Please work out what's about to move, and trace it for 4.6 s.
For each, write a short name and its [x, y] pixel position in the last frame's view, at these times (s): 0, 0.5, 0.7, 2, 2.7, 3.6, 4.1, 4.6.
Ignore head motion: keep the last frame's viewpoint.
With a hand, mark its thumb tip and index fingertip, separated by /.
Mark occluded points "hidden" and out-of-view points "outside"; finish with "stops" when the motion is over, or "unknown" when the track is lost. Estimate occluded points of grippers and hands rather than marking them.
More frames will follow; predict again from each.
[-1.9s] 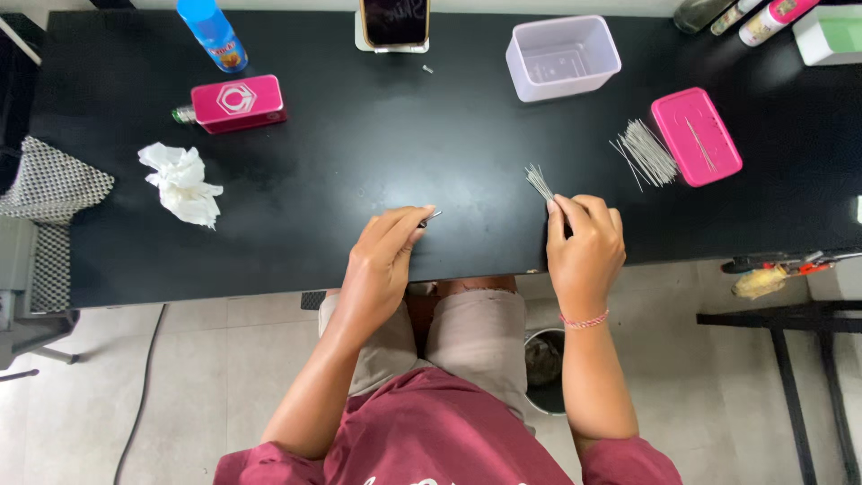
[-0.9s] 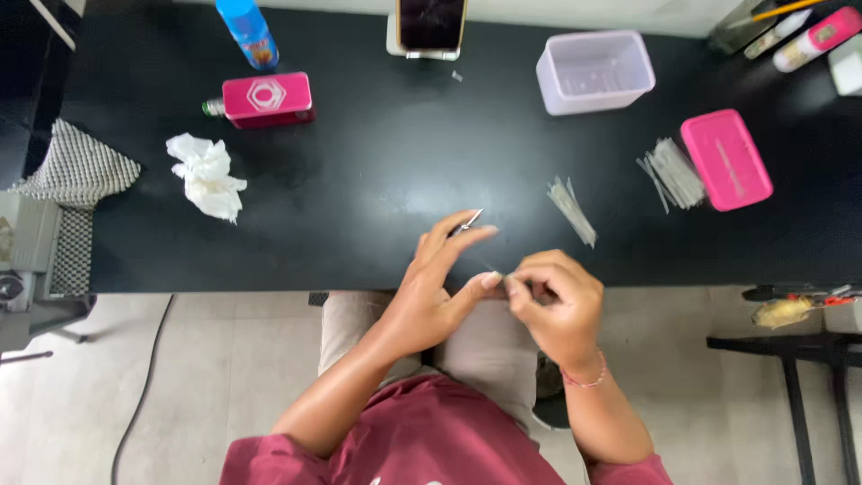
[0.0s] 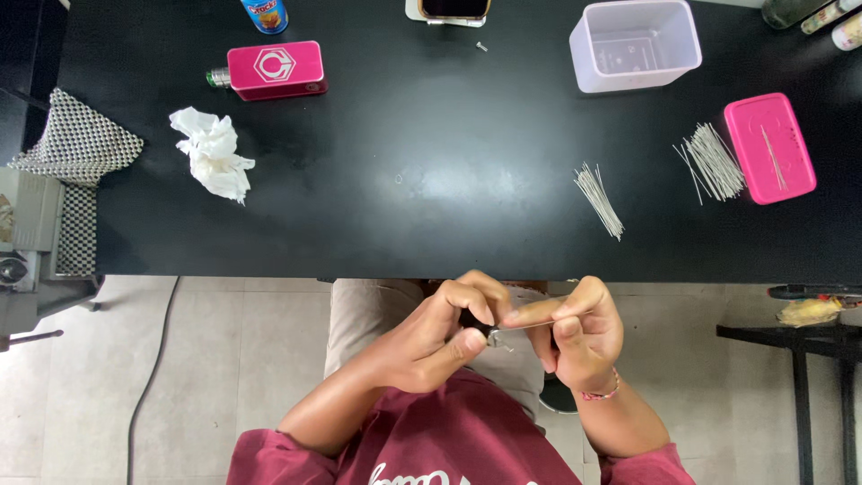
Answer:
black coiling jig with metal rod: [478, 326] [487, 342] [486, 339] [474, 309] [482, 311] [495, 308] [489, 299] [489, 299]
thin silver wire piece: [528, 325] [526, 343] [522, 343] [506, 268] [509, 268] hidden hidden hidden
left hand: [482, 329]/[484, 321] [474, 330]/[479, 332] [475, 326]/[477, 330] [490, 326]/[495, 304] [490, 319]/[498, 303] [496, 312]/[518, 299] [494, 296]/[522, 287] [492, 302]/[500, 317]
right hand: [573, 321]/[564, 316] [565, 335]/[557, 334] [555, 342]/[550, 342] [537, 329]/[559, 312] [536, 321]/[538, 302] [539, 279]/[554, 337] [529, 326]/[544, 314] [544, 314]/[556, 288]

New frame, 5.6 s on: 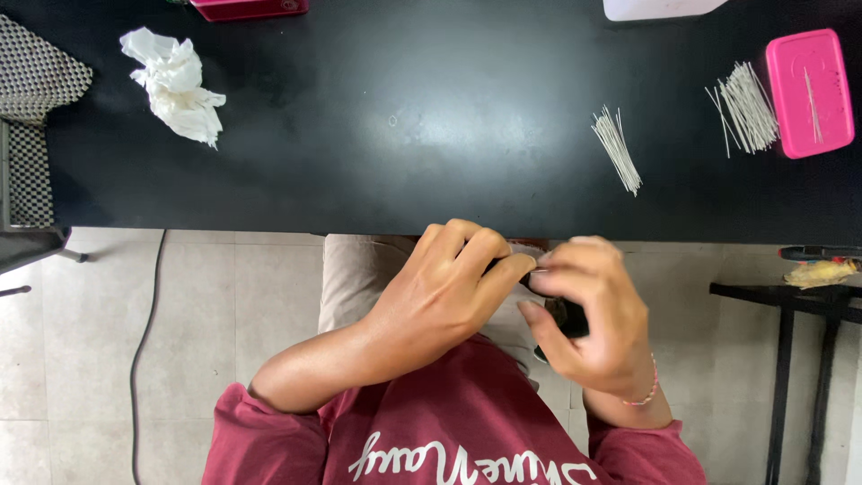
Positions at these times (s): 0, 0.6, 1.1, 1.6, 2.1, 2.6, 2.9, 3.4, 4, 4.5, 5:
black coiling jig with metal rod: [493, 264] [503, 273] [497, 268] [502, 276] [502, 274] [513, 270] [504, 279] [474, 277] [475, 169] [489, 171] [522, 233]
black coiling jig winding cap: [532, 280] [550, 291] [548, 289] [546, 293] [547, 293] [539, 286] [547, 298] [561, 289] [629, 197] [628, 203] [616, 307]
left hand: [495, 261]/[523, 261] [499, 258]/[519, 266] [493, 262]/[523, 261] [506, 267]/[519, 277] [505, 262]/[522, 272] [494, 264]/[494, 292] [503, 262]/[522, 274] [539, 319]/[532, 307] [483, 196]/[465, 175] [512, 201]/[501, 165] [512, 271]/[523, 253]
right hand: [540, 302]/[543, 272] [571, 277]/[536, 252] [547, 307]/[544, 272] [571, 266]/[541, 231] [580, 289]/[505, 239] [553, 277]/[569, 231] [578, 280]/[538, 240] [588, 245]/[508, 230] [613, 167]/[628, 159] [608, 167]/[604, 183] [578, 285]/[579, 281]

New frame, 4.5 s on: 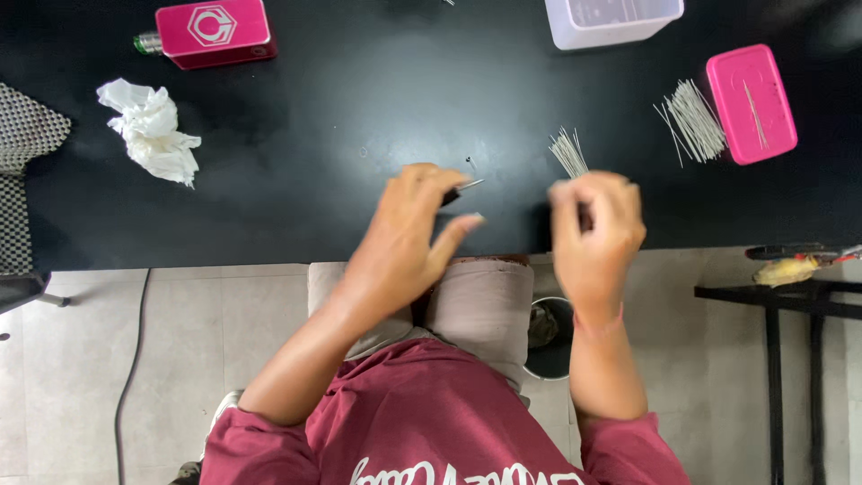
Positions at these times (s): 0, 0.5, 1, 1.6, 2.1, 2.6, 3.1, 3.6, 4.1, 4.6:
black coiling jig with metal rod: [451, 194] [481, 252] [478, 343] [479, 342] [473, 302] [472, 300] [470, 297] [478, 296] [462, 284] [468, 289]
black coiling jig winding cap: [585, 216] [582, 315] hidden hidden [542, 296] [531, 295] [531, 298] [521, 297] [512, 296] [522, 300]
thin silver wire piece: hidden [521, 278] [514, 353] [511, 355] [506, 260] [501, 254] [496, 253] [494, 280] [492, 307] [491, 333]
left hand: [475, 221]/[461, 188] [474, 288]/[484, 270] [467, 333]/[470, 332] [482, 341]/[507, 339] [488, 318]/[498, 290] [485, 315]/[493, 288] [481, 310]/[492, 288] [478, 293]/[499, 286] [462, 280]/[485, 274] [474, 273]/[501, 279]
right hand: [564, 184]/[562, 199] [544, 297]/[547, 293] [545, 364]/[535, 346] [537, 355]/[541, 347] [547, 308]/[560, 281] [551, 302]/[549, 290] [530, 310]/[530, 298] [531, 260]/[543, 308] [521, 322]/[510, 277] [517, 307]/[528, 296]

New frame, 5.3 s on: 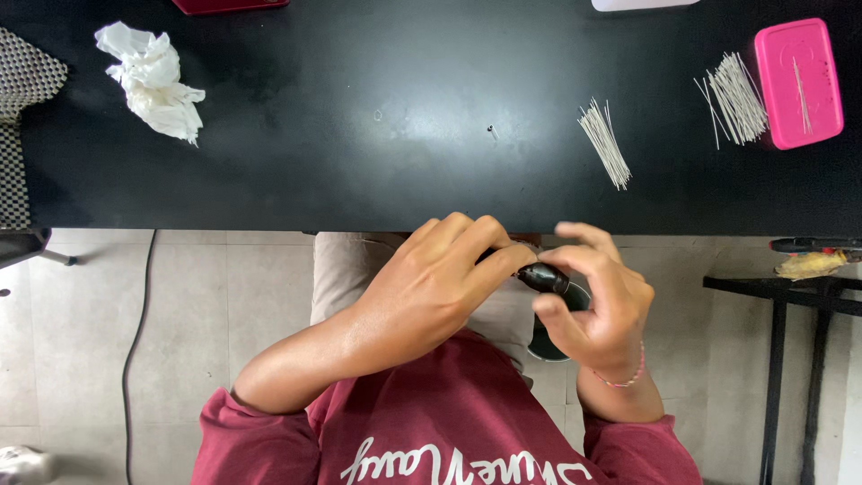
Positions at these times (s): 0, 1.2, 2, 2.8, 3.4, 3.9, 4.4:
black coiling jig with metal rod: [486, 255] [502, 267] [505, 272] [504, 256] [500, 264] [491, 258] [498, 272]
black coiling jig winding cap: [543, 278] [541, 287] [546, 293] [537, 276] [544, 283] [532, 275] [539, 294]
left hand: [492, 260]/[528, 257] [510, 256]/[522, 266] [519, 258]/[521, 269] [489, 253]/[500, 265] [493, 251]/[518, 255] [482, 245]/[513, 254] [516, 262]/[521, 265]
right hand: [546, 288]/[554, 261] [564, 269]/[523, 226] [575, 268]/[544, 242] [536, 284]/[554, 268] [537, 282]/[532, 247] [529, 288]/[545, 275] [564, 275]/[536, 243]

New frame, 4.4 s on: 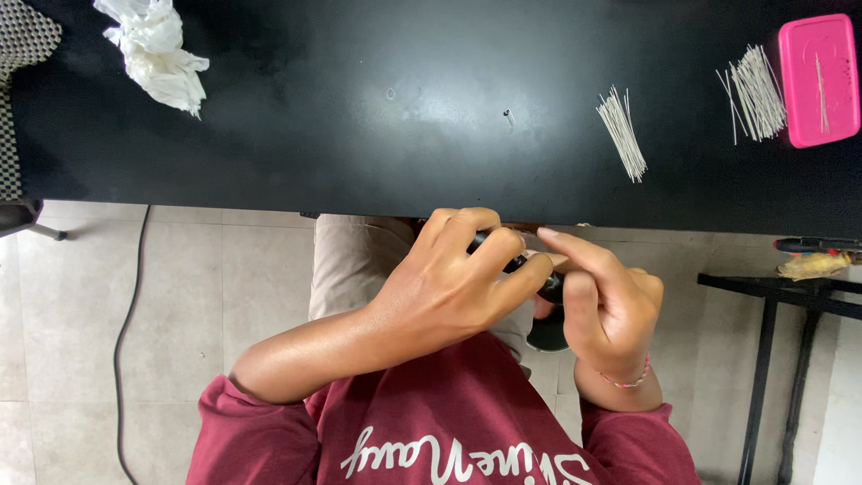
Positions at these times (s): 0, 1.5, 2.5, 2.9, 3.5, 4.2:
black coiling jig with metal rod: [513, 263] [480, 127] [536, 321] [531, 325] [524, 277] [515, 273]
black coiling jig winding cap: [552, 287] [644, 176] hidden hidden [598, 260] [577, 281]
thin silver wire piece: hidden hidden [568, 324] [560, 333] [559, 289] [558, 229]
left hand: [533, 253]/[538, 256] [506, 156]/[466, 128] [526, 297]/[534, 294] [522, 306]/[530, 310] [523, 294]/[556, 280] [531, 286]/[541, 264]
right hand: [580, 268]/[551, 235] [639, 145]/[641, 156] [606, 339]/[594, 318] [587, 356]/[582, 345] [612, 255]/[596, 253] [582, 288]/[581, 276]

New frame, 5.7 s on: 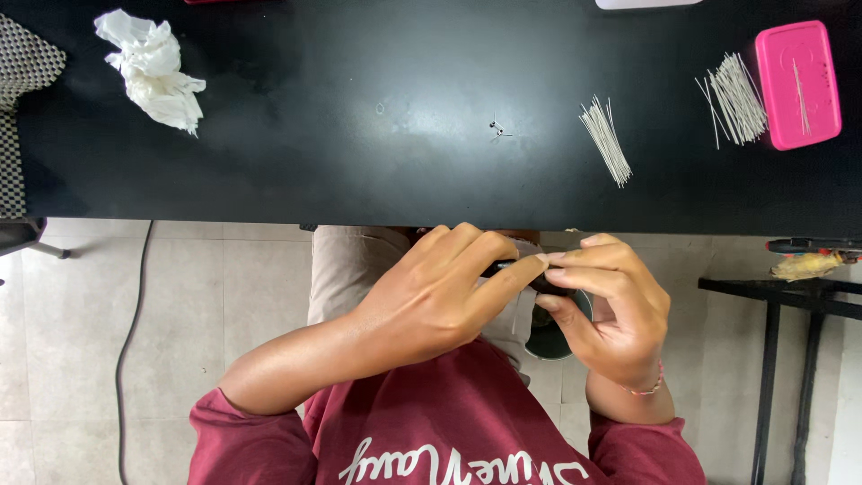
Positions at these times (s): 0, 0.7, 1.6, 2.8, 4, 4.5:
black coiling jig winding cap: [550, 283] [542, 287] [542, 294] [541, 296] [545, 301] [543, 294]
left hand: [507, 263]/[535, 259] [511, 273]/[539, 267] [504, 254]/[522, 265] [523, 261]/[520, 269] [502, 259]/[519, 277] [502, 258]/[514, 270]
right hand: [543, 295]/[554, 280] [557, 278]/[565, 283] [556, 289]/[540, 252] [564, 279]/[538, 239] [570, 279]/[540, 244] [571, 299]/[522, 231]

